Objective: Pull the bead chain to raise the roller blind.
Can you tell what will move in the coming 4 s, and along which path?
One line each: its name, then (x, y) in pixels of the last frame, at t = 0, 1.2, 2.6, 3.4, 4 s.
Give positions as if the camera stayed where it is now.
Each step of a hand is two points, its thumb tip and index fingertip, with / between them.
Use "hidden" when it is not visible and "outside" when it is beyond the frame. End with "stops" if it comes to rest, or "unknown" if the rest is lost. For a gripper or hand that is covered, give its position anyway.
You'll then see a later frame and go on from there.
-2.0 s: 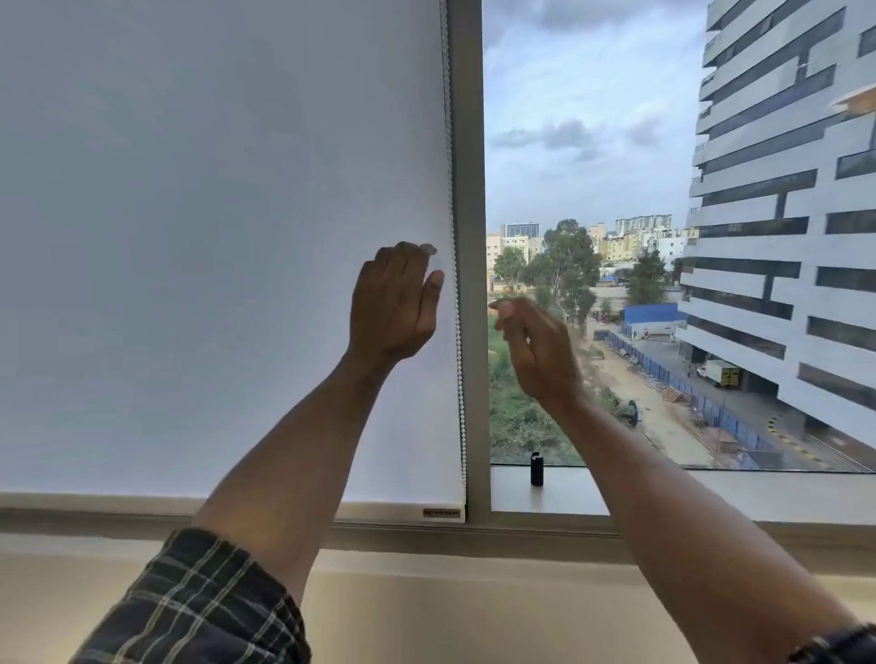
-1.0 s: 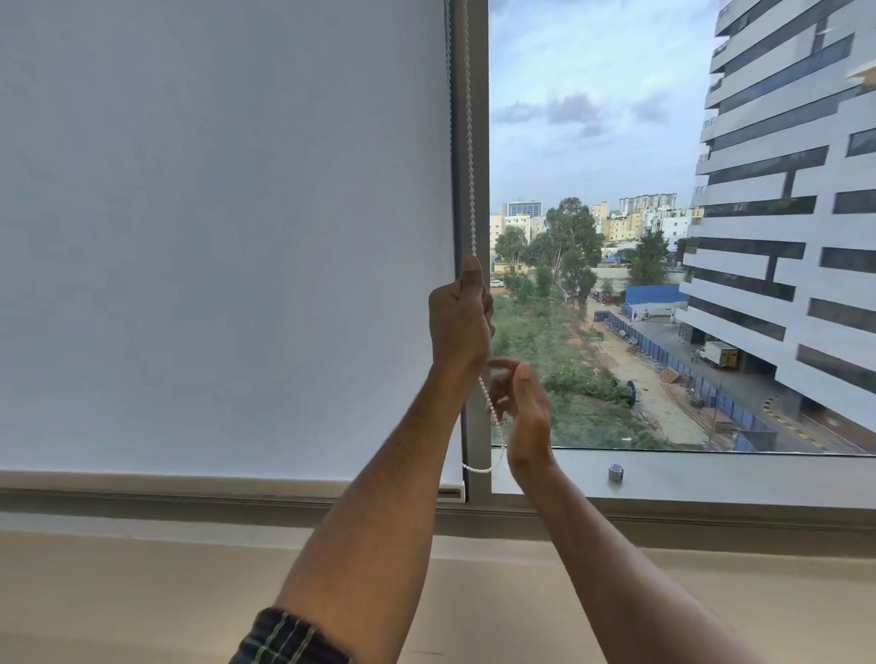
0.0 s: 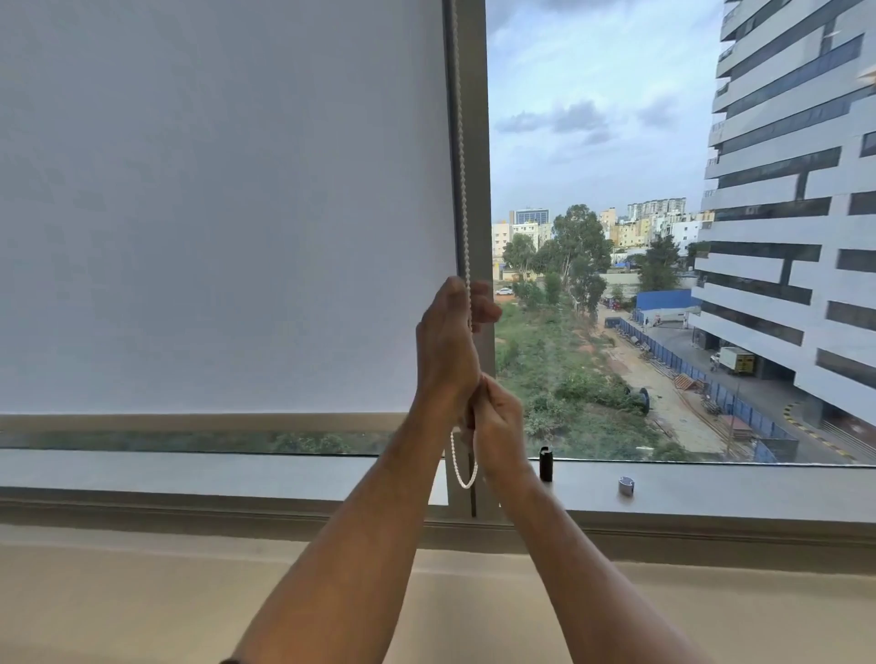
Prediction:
white bead chain: (468, 281) (478, 278) (460, 257) (476, 267) (472, 252)
white roller blind: (226, 208) (212, 147) (204, 73) (211, 50) (212, 17)
left hand: (448, 281)/(492, 298) (434, 341)/(467, 344) (457, 290)/(495, 316) (477, 392)/(489, 436) (469, 270)/(489, 319)
right hand: (470, 377)/(458, 405) (477, 361)/(467, 398) (456, 397)/(443, 420) (472, 297)/(466, 338) (470, 390)/(459, 412)

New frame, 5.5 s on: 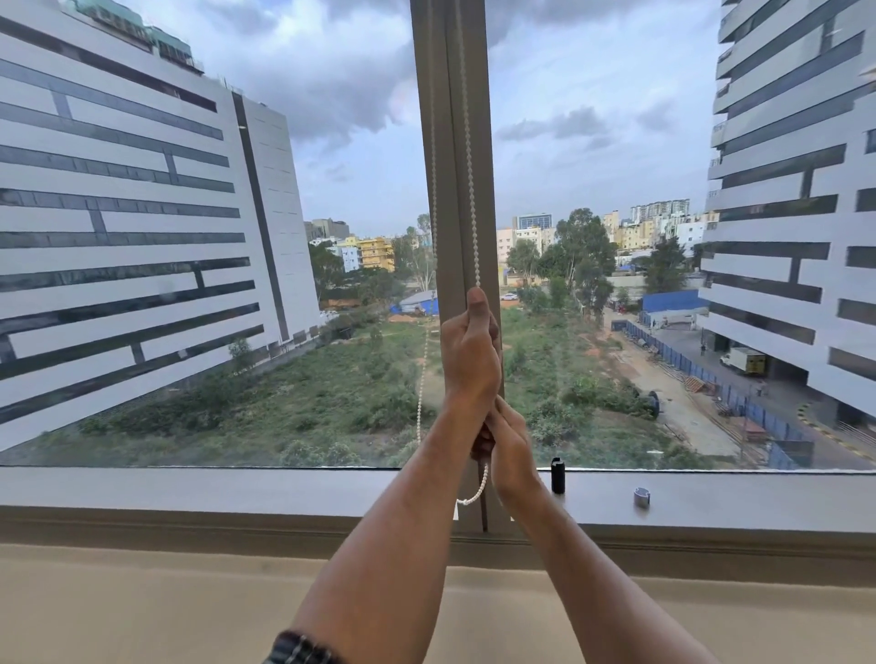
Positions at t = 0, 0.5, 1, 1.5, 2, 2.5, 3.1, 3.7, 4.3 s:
white bead chain: (476, 267) (469, 269) (464, 288) (467, 289) (472, 273) (463, 262) (465, 286) (475, 292) (465, 284)
left hand: (477, 291)/(489, 346) (479, 395)/(490, 441) (443, 314)/(487, 330) (472, 328)/(485, 386) (475, 406)/(494, 449) (457, 274)/(489, 324) (465, 342)/(481, 400) (439, 375)/(473, 397) (469, 305)/(484, 362)
right hand: (484, 398)/(465, 411) (472, 285)/(451, 319) (461, 373)/(445, 394) (499, 398)/(482, 394) (468, 299)/(462, 339) (459, 408)/(450, 433) (507, 287)/(477, 291) (472, 347)/(460, 383) (488, 400)/(467, 402)

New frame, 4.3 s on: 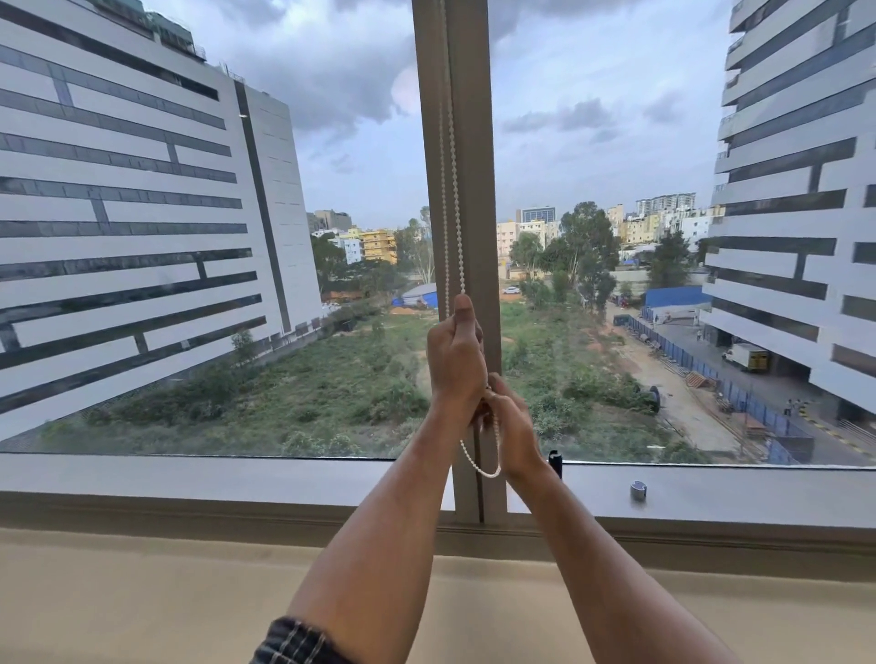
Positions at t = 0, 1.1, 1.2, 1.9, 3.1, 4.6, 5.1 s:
white bead chain: (461, 274) (456, 259) (466, 256) (472, 274) (472, 259) (458, 254) (446, 253)
left hand: (465, 296)/(479, 352) (459, 277)/(489, 315) (469, 270)/(482, 322) (483, 371)/(494, 422) (472, 279)/(482, 336) (460, 273)/(469, 326) (448, 283)/(466, 337)
right hand: (483, 391)/(463, 392) (461, 376)/(446, 392) (466, 383)/(455, 399) (502, 286)/(470, 293) (489, 389)/(464, 403) (478, 382)/(452, 404) (485, 228)/(451, 238)

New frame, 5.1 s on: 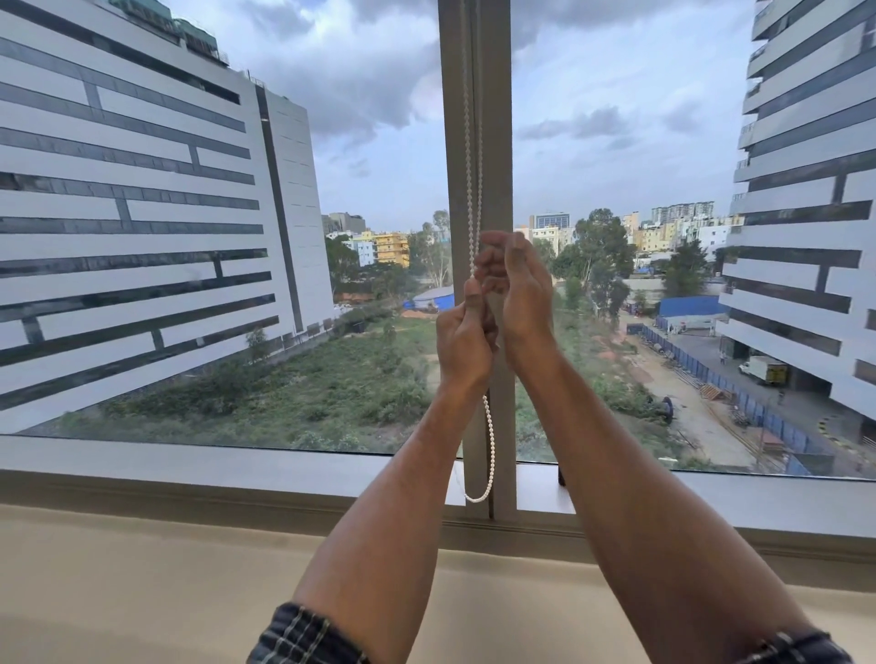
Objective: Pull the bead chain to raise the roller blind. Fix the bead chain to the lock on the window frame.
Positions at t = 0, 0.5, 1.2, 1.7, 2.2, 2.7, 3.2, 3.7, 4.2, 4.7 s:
white bead chain: (475, 253) (491, 246) (502, 270) (546, 346) (546, 346) (546, 346) (546, 346) (546, 346) (495, 386) (501, 404)
black chain lock body: (561, 478) (561, 478) (561, 478) (561, 478) (561, 478) (568, 457) (585, 477) (542, 515) (474, 540) (466, 540)
small silver lock cap: hidden hidden hidden hidden hidden hidden (652, 468) (578, 447) hidden hidden
left hand: (473, 283)/(489, 334) (485, 301)/(502, 352) (496, 337)/(516, 381) (596, 401)/(604, 391) (595, 463)/(569, 440) (574, 464)/(570, 448) (587, 476)/(581, 465) (543, 515)/(546, 505) (480, 539)/(477, 523) (476, 541)/(472, 520)
right hand: (510, 231)/(477, 240) (489, 187)/(482, 228) (493, 245)/(489, 279) (571, 385)/(563, 384) (629, 479)/(634, 461) (639, 493)/(633, 483) (646, 473)/(642, 466) (579, 448)/(565, 441) (491, 479)/(487, 508) (509, 476)/(476, 484)

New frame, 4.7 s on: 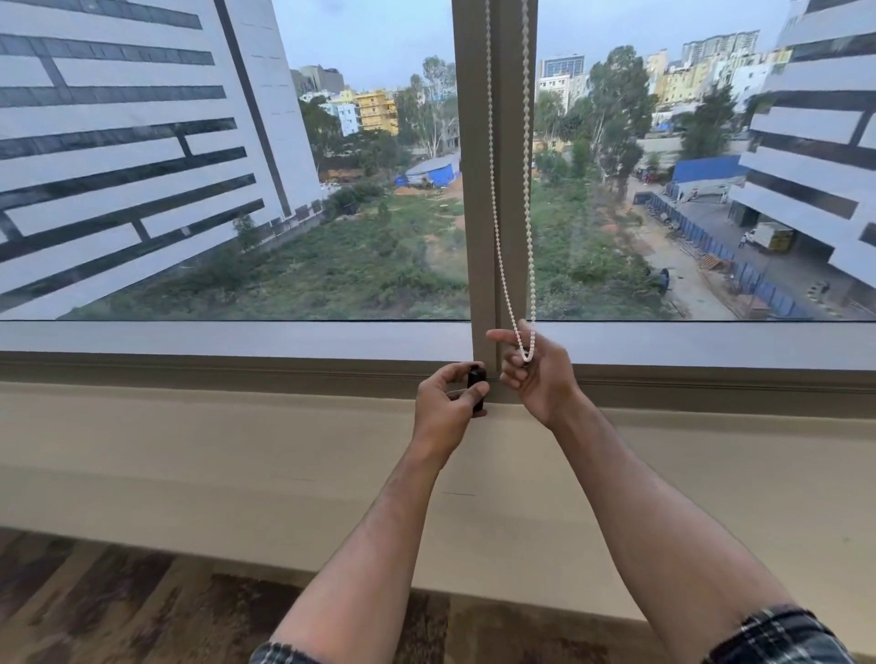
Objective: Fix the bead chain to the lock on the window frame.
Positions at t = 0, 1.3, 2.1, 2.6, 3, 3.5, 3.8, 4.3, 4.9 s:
white bead chain: (528, 219) (559, 199) (583, 205) (566, 206) (576, 208) (601, 198) (549, 201) (571, 200) (571, 207)
black chain lock body: (476, 387) (479, 353) (493, 352) (487, 345) (491, 339) (493, 340) (481, 330) stops
small silver lock cap: hidden hidden hidden hidden (560, 315) (509, 303) (499, 301) (493, 309) (491, 304)
left hand: (486, 389)/(482, 369) (480, 359)/(472, 319) (496, 356)/(491, 311) (489, 346)/(484, 323) (495, 344)/(491, 320) (491, 344)/(488, 318) (483, 339)/(482, 311) (487, 337)/(483, 313) (482, 332)/(480, 308)
right hand: (519, 328)/(485, 337) (494, 333)/(505, 361) (510, 323)/(506, 335) (510, 316)/(505, 326) (562, 323)/(551, 301) (499, 292)/(499, 283) (485, 311)/(489, 289) (491, 327)/(487, 299) (487, 314)/(487, 294)

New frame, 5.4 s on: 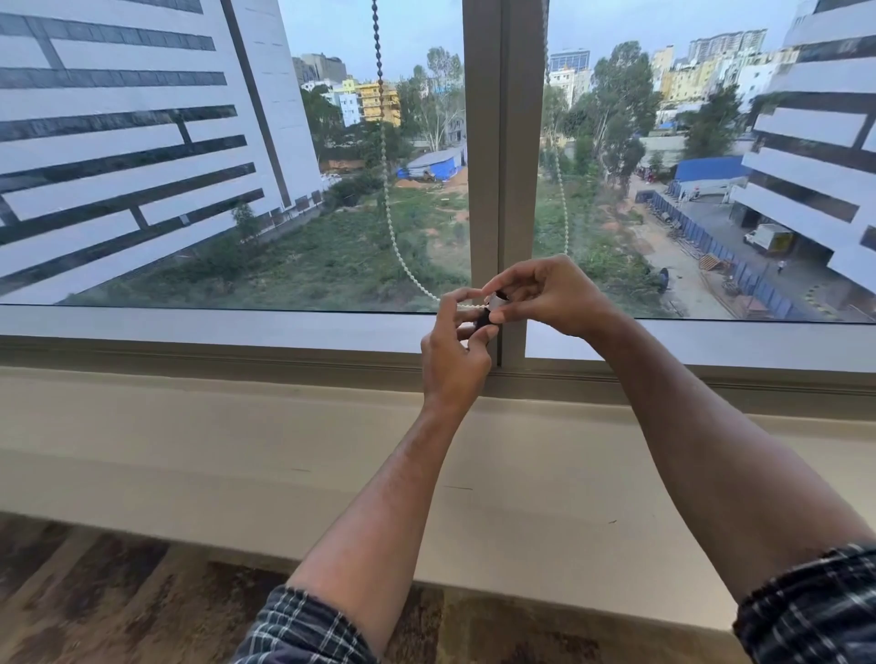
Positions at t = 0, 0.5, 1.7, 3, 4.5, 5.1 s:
white bead chain: (564, 212) (568, 213) (605, 218) (558, 220) (543, 213) (519, 222)
black chain lock body: (483, 322) (494, 322) (491, 314) (488, 304) (496, 325) (495, 369)
small silver lock cap: (497, 303) (506, 307) (499, 286) (497, 272) (507, 301) (496, 347)
left hand: (487, 330)/(478, 296) (495, 332)/(480, 321) (492, 318)/(475, 291) (487, 305)/(478, 286) (502, 324)/(489, 309) (497, 370)/(487, 353)
right hand: (494, 321)/(489, 296) (508, 325)/(500, 302) (500, 293)/(494, 282) (500, 274)/(495, 260) (502, 312)/(503, 292) (492, 359)/(511, 364)

